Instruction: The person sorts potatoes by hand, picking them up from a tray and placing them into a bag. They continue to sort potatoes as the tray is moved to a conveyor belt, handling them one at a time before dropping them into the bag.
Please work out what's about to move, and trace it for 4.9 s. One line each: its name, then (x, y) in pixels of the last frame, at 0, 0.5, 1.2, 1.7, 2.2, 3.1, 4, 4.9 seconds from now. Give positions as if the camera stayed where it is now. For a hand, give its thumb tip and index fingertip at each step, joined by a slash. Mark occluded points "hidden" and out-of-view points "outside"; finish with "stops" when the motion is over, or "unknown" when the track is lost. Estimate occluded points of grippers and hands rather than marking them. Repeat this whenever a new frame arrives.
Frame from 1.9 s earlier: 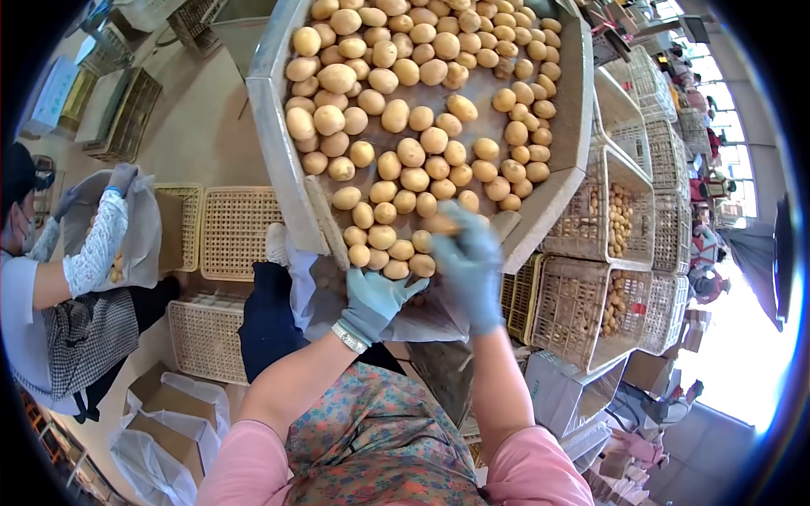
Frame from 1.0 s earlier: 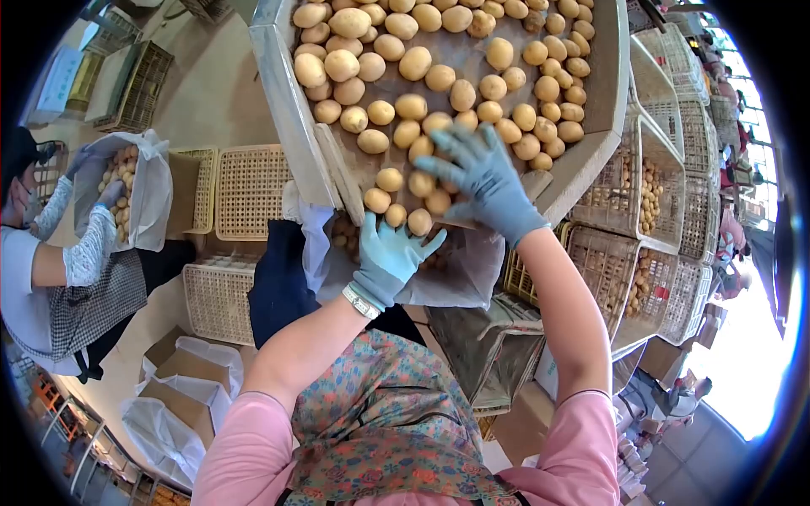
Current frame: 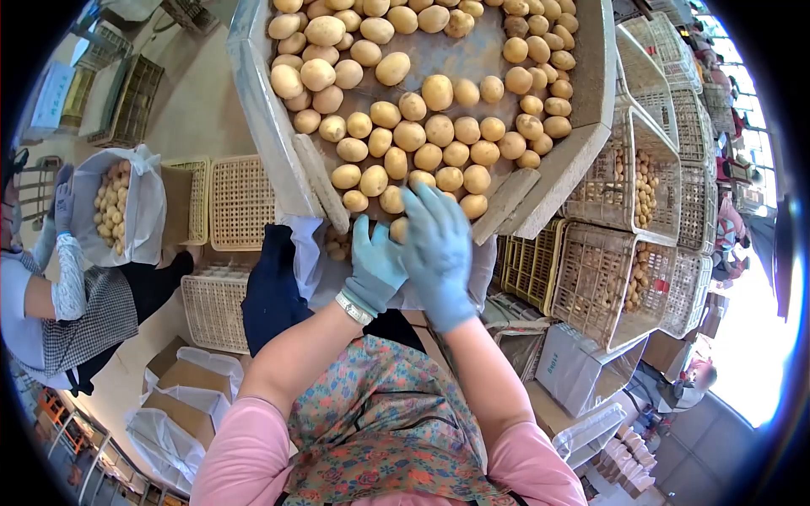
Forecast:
round yellow potato: hidden (431, 233) (431, 233) (426, 243) (510, 337) hidden hidden hidden
large oval yellow potato: hidden hidden hidden hidden hidden (415, 170) (407, 225) hidden
left hand: (418, 247)/(413, 215) (365, 213)/(401, 195) (370, 220)/(402, 204) (362, 214)/(398, 204) (362, 209)/(404, 196) (360, 216)/(395, 203) (377, 218)/(383, 234) (407, 231)/(395, 202)
right hand: (404, 235)/(399, 198) (510, 94)/(525, 67) (443, 258)/(450, 236) (416, 258)/(439, 233) (495, 338)/(517, 328) (410, 213)/(417, 181) (425, 233)/(389, 227) (445, 112)/(433, 101)

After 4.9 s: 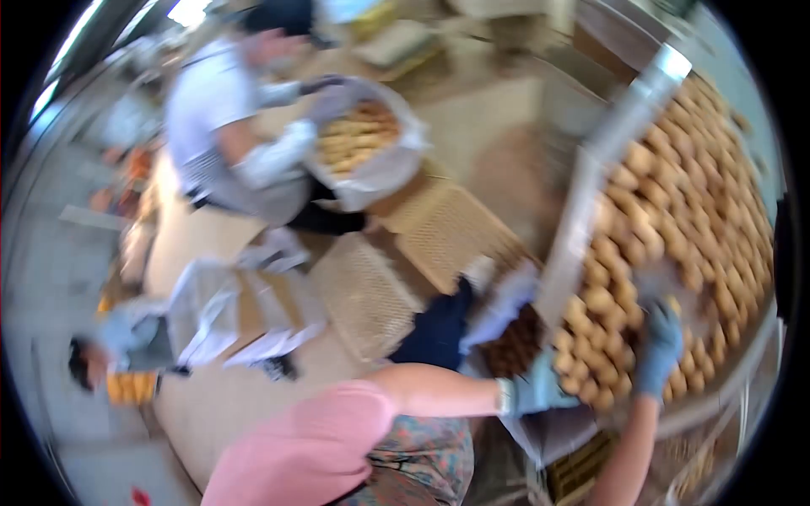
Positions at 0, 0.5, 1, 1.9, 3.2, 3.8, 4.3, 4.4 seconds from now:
left hand: (570, 380)/(577, 354) (558, 340)/(586, 348) (552, 349)/(572, 348) (547, 341)/(576, 350) stops
right hand: (651, 320)/(649, 305) (670, 428)/(669, 420) (575, 332)/(588, 304) (598, 327)/(609, 329) (644, 413)/(649, 412) outside/(671, 487) (654, 291)/(679, 279) (629, 346)/(645, 331)

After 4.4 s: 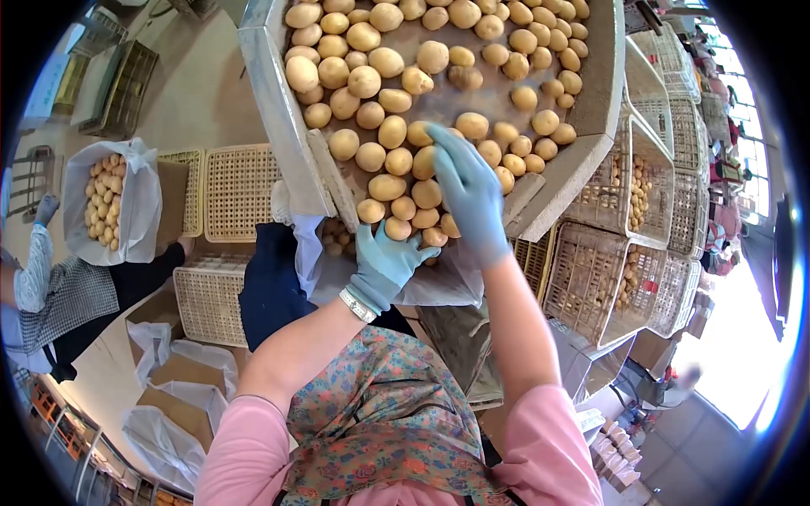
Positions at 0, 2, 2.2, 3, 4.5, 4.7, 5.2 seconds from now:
knobby yellow potato: (416, 81) (416, 81) (416, 81) (437, 117) hidden hidden hidden
knobby dark brown potato: (464, 77) hidden (448, 145) hidden hidden hidden hidden
tan oval potato: hidden hidden hidden hidden (415, 70) (420, 65) (506, 185)
left hand: (367, 211)/(406, 195) (412, 223)/(411, 193) (442, 243)/(422, 198) (412, 234)/(413, 201) (392, 227)/(414, 197) (385, 215)/(410, 193) (433, 241)/(410, 200)
right hand: (441, 158)/(448, 131) (430, 142)/(430, 123) (453, 147)/(456, 122) (421, 129)/(448, 114) (429, 77)/(417, 62) (431, 82)/(419, 57) (494, 188)/(500, 167)

